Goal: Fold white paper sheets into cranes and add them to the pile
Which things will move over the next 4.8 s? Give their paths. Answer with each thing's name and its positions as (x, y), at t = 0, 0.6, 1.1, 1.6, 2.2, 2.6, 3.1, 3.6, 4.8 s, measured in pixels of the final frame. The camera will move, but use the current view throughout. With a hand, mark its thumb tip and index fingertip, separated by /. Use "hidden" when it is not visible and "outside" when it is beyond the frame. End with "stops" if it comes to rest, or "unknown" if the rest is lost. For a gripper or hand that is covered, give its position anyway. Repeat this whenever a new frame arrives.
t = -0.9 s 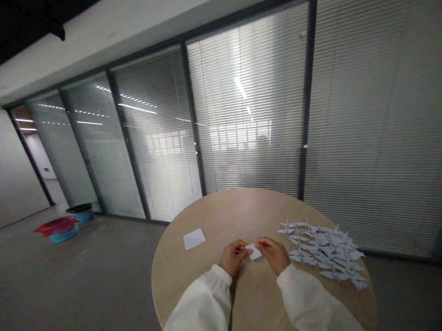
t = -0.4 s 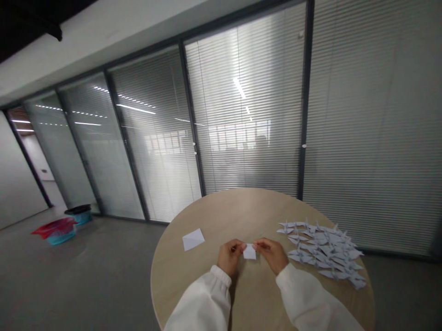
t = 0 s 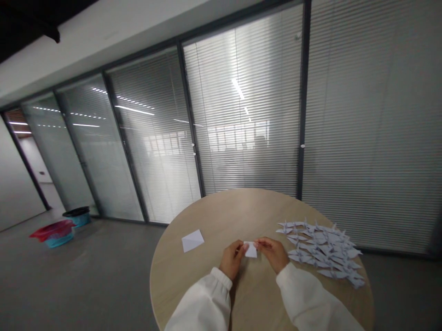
white origami paper sheet: (251, 249) (248, 249) (247, 252) (248, 253) (250, 259) (249, 252) (246, 250) (248, 253) (254, 260)
left hand: (247, 245)/(249, 252) (246, 245)/(245, 258) (245, 244)/(246, 253) (245, 245)/(247, 253) (248, 249)/(250, 258) (245, 245)/(248, 252) (242, 243)/(244, 251) (246, 245)/(251, 244) (253, 255)/(252, 265)
right hand: (257, 243)/(254, 243) (255, 244)/(252, 245) (254, 245)/(251, 246) (253, 247)/(251, 249) (251, 249)/(250, 251) (254, 246)/(253, 250) (253, 246)/(252, 248) (249, 251)/(250, 254) (256, 242)/(254, 241)

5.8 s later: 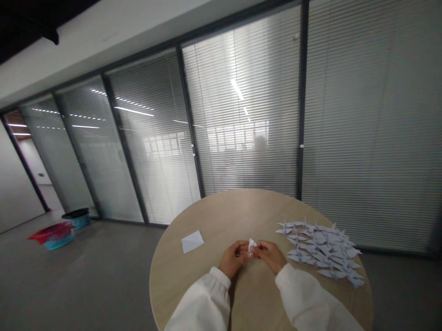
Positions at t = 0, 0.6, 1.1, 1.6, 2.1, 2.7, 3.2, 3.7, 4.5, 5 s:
left hand: (252, 255)/(252, 244) (245, 247)/(245, 243) (243, 247)/(245, 242) (244, 247)/(244, 239) (251, 253)/(246, 245) (248, 249)/(242, 241) (248, 250)/(236, 231) (247, 247)/(236, 231) (239, 241)/(230, 231) (238, 238)/(241, 242)
right hand: (251, 247)/(256, 254) (255, 242)/(256, 242) (258, 251)/(247, 249) (252, 248)/(250, 247) (253, 245)/(253, 245) (251, 247)/(258, 235) (251, 248)/(255, 239) (250, 249)/(252, 244) stops

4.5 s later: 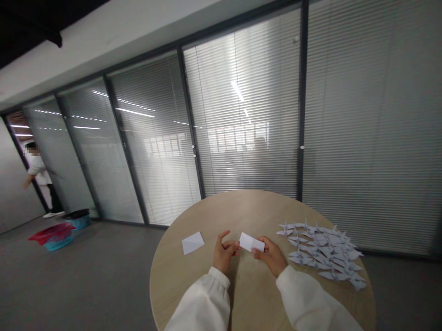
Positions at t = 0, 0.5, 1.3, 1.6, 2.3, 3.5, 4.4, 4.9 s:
white origami paper sheet: (251, 244) (250, 244) (246, 250) (248, 252) (248, 251) (241, 257) stops
left hand: (239, 242)/(230, 233) (238, 239)/(242, 243) (244, 247)/(244, 246) (243, 245)/(245, 245) (241, 242)/(247, 246) (235, 239)/(242, 248) stops
right hand: (252, 250)/(254, 243) (252, 251)/(252, 244) (252, 248)/(250, 237) (251, 250)/(252, 244) (254, 246)/(252, 241) (251, 258)/(241, 254) (251, 260)/(241, 258) (251, 260)/(241, 258)

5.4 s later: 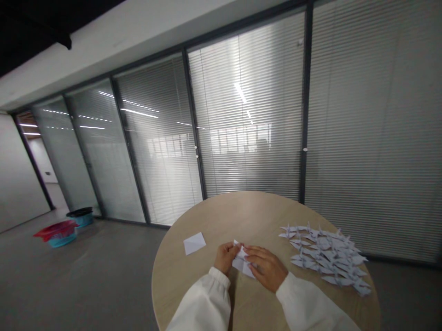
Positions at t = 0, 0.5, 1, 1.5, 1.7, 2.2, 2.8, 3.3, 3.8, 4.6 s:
white origami paper sheet: (242, 260) (248, 265) (251, 269) (251, 270) (251, 270) (250, 272) (250, 269) (250, 269) (247, 263) (249, 266)
left hand: (242, 245)/(245, 249) (248, 249)/(251, 250) (250, 248)/(249, 254) (248, 248)/(248, 254) (245, 244)/(247, 255) (246, 245)/(245, 258) (249, 250)/(245, 255) (248, 251)/(244, 254) (245, 247)/(242, 250) (249, 252)/(243, 246)
right hand: (253, 264)/(244, 257) (250, 256)/(248, 258) (250, 256)/(249, 262) (250, 257)/(249, 262) (250, 258)/(249, 263) (249, 260)/(249, 265) (251, 258)/(250, 265) (251, 259)/(252, 266) (252, 255)/(252, 265) (251, 255)/(254, 267)

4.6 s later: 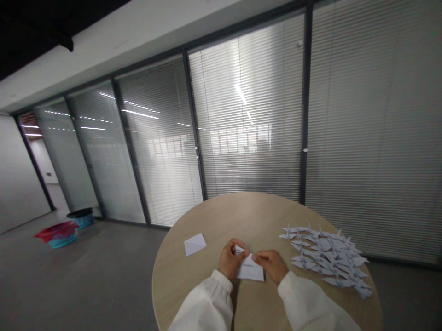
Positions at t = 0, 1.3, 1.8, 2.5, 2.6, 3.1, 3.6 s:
white origami paper sheet: (250, 267) (256, 261) (255, 267) (255, 272) (255, 272) (253, 267) (245, 252)
left hand: (249, 253)/(243, 247) (244, 248)/(247, 246) (253, 257)/(252, 263) (257, 261)/(253, 269) (256, 261)/(254, 269) (253, 257)/(251, 266) (243, 246)/(244, 252)
right hand: (252, 256)/(255, 268) (262, 244)/(262, 252) (258, 248)/(259, 254) (256, 251)/(256, 256) (255, 252)/(254, 256) (257, 250)/(252, 244) (253, 264)/(248, 258)

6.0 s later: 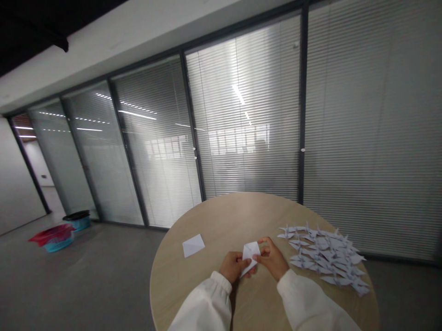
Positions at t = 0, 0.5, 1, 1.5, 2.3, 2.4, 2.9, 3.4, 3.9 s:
white origami paper sheet: (250, 256) (250, 255) (251, 255) (253, 253) (252, 257) (252, 258) (252, 262) (252, 264) (251, 267)
left hand: (252, 260)/(255, 265) (253, 260)/(256, 264) (253, 260)/(256, 265) (257, 268)/(256, 264) (246, 249)/(243, 245) (246, 250)/(243, 246) (249, 254)/(243, 246) (245, 247)/(245, 248) (243, 245)/(243, 251)
right hand: (254, 256)/(259, 244) (254, 256)/(259, 245) (253, 257)/(258, 246) (255, 252)/(259, 245) (251, 261)/(252, 258) (250, 262)/(252, 261) (249, 265)/(251, 267) (249, 266)/(251, 269) (249, 270)/(251, 272)

